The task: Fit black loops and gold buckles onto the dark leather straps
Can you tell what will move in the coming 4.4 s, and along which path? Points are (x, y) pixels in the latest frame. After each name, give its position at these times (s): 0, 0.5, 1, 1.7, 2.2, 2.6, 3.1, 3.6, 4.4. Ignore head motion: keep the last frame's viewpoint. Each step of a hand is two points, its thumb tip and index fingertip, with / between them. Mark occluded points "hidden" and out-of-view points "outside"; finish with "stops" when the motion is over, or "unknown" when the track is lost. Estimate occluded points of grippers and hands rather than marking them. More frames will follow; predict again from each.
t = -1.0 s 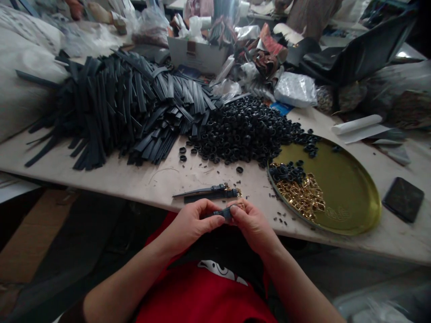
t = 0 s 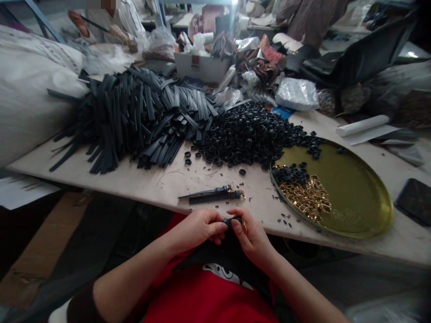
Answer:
dark leather strap with gold buckle: (228, 222) (218, 198) (198, 184) (202, 184) stops
dark leather strap: hidden hidden hidden (206, 200) (202, 241) (200, 223) (198, 172) (177, 195) (229, 210)
black loop: (242, 172) (242, 172) (242, 172) (241, 172) (240, 172) (240, 175) (233, 187) (228, 197) hidden
left hand: (226, 225)/(225, 234) (223, 204)/(219, 208) (170, 151)/(169, 152) (174, 203)/(180, 200) (222, 221)/(225, 216) (213, 207)/(218, 199) (192, 161)/(188, 148) (220, 197)/(216, 196) (233, 211)/(229, 195)
right hand: (232, 223)/(227, 215) (223, 199)/(218, 196) (219, 188)/(216, 180) (235, 184)/(234, 173) (242, 171)/(240, 171) (239, 176)/(238, 175) (235, 184)/(234, 180) (234, 199)/(234, 195) (231, 212)/(233, 188)

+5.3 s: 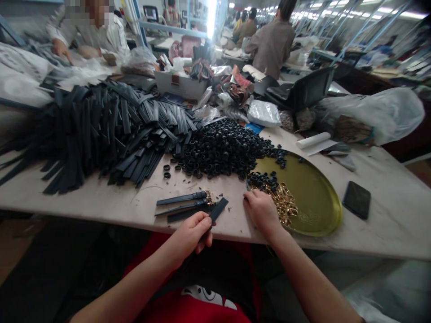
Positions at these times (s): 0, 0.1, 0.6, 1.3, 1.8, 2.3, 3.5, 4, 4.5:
dark leather strap: (207, 223) (208, 224) (209, 233) (203, 218) (199, 215) (199, 221) (207, 232) (210, 232) (212, 226)
black loop: hidden (243, 202) (251, 207) stops
gold buckle: hidden hidden hidden (225, 211) (212, 220) (210, 223) (205, 234) (208, 231) hidden
left hand: (214, 218)/(214, 226) (213, 221)/(211, 230) (214, 232)/(211, 241) (213, 219)/(212, 223) (208, 217)/(207, 221) (209, 222)/(205, 228) (209, 237)/(207, 245) (211, 237)/(204, 247) (217, 229)/(218, 235)
right hand: (246, 199)/(244, 197) (243, 203)/(241, 198) (257, 191)/(258, 190) (224, 210)/(225, 212) (208, 230)/(207, 232) (208, 229)/(210, 241) (214, 231)/(213, 236) (214, 233)/(217, 233) (248, 208)/(244, 204)

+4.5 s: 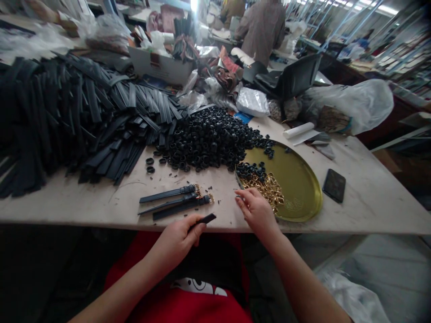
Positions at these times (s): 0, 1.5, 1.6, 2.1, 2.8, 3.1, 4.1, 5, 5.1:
dark leather strap: (201, 223) (189, 226) (188, 225) (192, 223) (187, 211) (161, 204) (163, 200) stops
dark leather strap: hidden hidden hidden hidden hidden hidden (159, 221) (193, 225) (182, 228)
black loop: (238, 197) (201, 234) (201, 233) hidden hidden hidden hidden hidden hidden
gold buckle: hidden (201, 220) (204, 218) (204, 215) (204, 210) (202, 205) (196, 191) stops
left hand: (206, 226)/(207, 232) (193, 226)/(188, 224) (194, 225)/(191, 224) (194, 227)/(197, 221) (187, 219)/(187, 229) (146, 174)/(144, 176) (158, 220)/(158, 225) (194, 222)/(200, 227) (201, 213)/(205, 220)
right hand: (237, 201)/(233, 197) (197, 227)/(199, 230) (197, 223)/(201, 226) (197, 221)/(195, 219) (191, 210)/(186, 209) (180, 192)/(176, 193) (150, 211)/(167, 219) (208, 206)/(212, 212) (227, 192)/(226, 197)

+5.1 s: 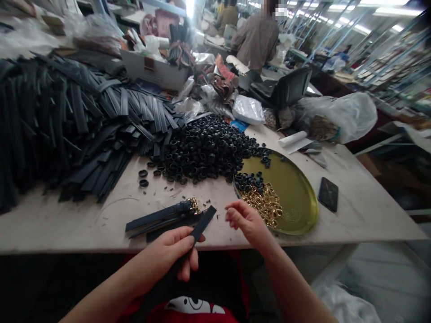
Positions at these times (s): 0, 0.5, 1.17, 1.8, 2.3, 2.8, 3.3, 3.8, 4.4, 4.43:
dark leather strap: (182, 255) (186, 279) (193, 253) (188, 263) (203, 258) (195, 240) (193, 259) (196, 246) (195, 261) (195, 261)
black loop: hidden hidden (217, 234) (215, 243) (206, 257) hidden hidden hidden hidden hidden
gold buckle: hidden hidden hidden hidden hidden hidden (250, 194) (208, 233) (197, 266) (197, 267)
left hand: (202, 236)/(206, 243) (207, 248)/(214, 245) (197, 255)/(207, 256) (197, 266)/(194, 281) (207, 261)/(205, 274) (204, 245)/(205, 246) (205, 236)/(208, 244) (200, 245)/(202, 260) (199, 262)/(197, 272) (199, 262)/(197, 272)
right hand: (230, 210)/(228, 213) (249, 189)/(250, 189) (222, 234)/(218, 226) (215, 247)/(214, 237) (211, 254)/(208, 244) (242, 211)/(240, 206) (251, 196)/(253, 196) (208, 231)/(203, 223) (203, 256)/(203, 257) (203, 257)/(204, 257)

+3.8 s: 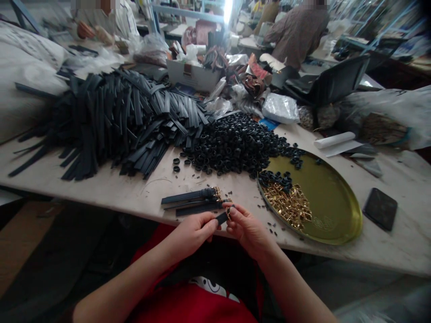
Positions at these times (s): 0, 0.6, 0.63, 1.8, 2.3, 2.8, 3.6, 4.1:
dark leather strap: (217, 222) (215, 233) (215, 233) (215, 210) (209, 206) (208, 214) (211, 225) (205, 221)
gold buckle: (228, 214) (216, 237) (217, 238) hidden hidden hidden (213, 225) (216, 216)
black loop: hidden hidden hidden hidden (233, 184) (224, 209) (223, 220) (217, 226)
left hand: (220, 221)/(220, 235) (219, 234)/(215, 243) (219, 234)/(216, 243) (219, 213)/(222, 214) (214, 206)/(215, 212) (213, 215)/(215, 218) (215, 228)/(217, 217) (213, 220)/(207, 215)
right hand: (228, 210)/(224, 206) (222, 229)/(222, 232) (222, 229)/(222, 232) (240, 181)/(233, 187) (234, 186)/(235, 188) (228, 210)/(228, 209) (222, 223)/(218, 216) (217, 222)/(213, 223)

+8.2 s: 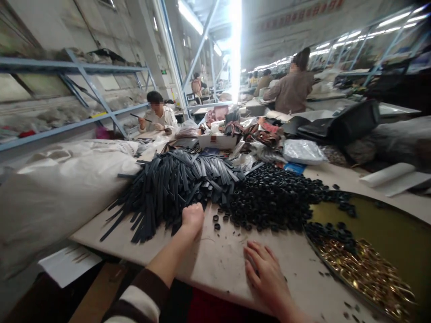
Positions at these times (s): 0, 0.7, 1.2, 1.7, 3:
dark leather strap: hidden (256, 308) (237, 303) (233, 290) (281, 288)
black loop: hidden hidden (250, 226) (254, 244) hidden
left hand: (203, 211)/(203, 212) (259, 316)/(254, 289) (243, 274)/(247, 271) (239, 275)/(243, 266) (279, 291)/(278, 296)
right hand: (251, 262)/(245, 249) (260, 307)/(251, 292) (256, 231)/(254, 232) (255, 245)/(253, 244) (285, 298)/(277, 283)

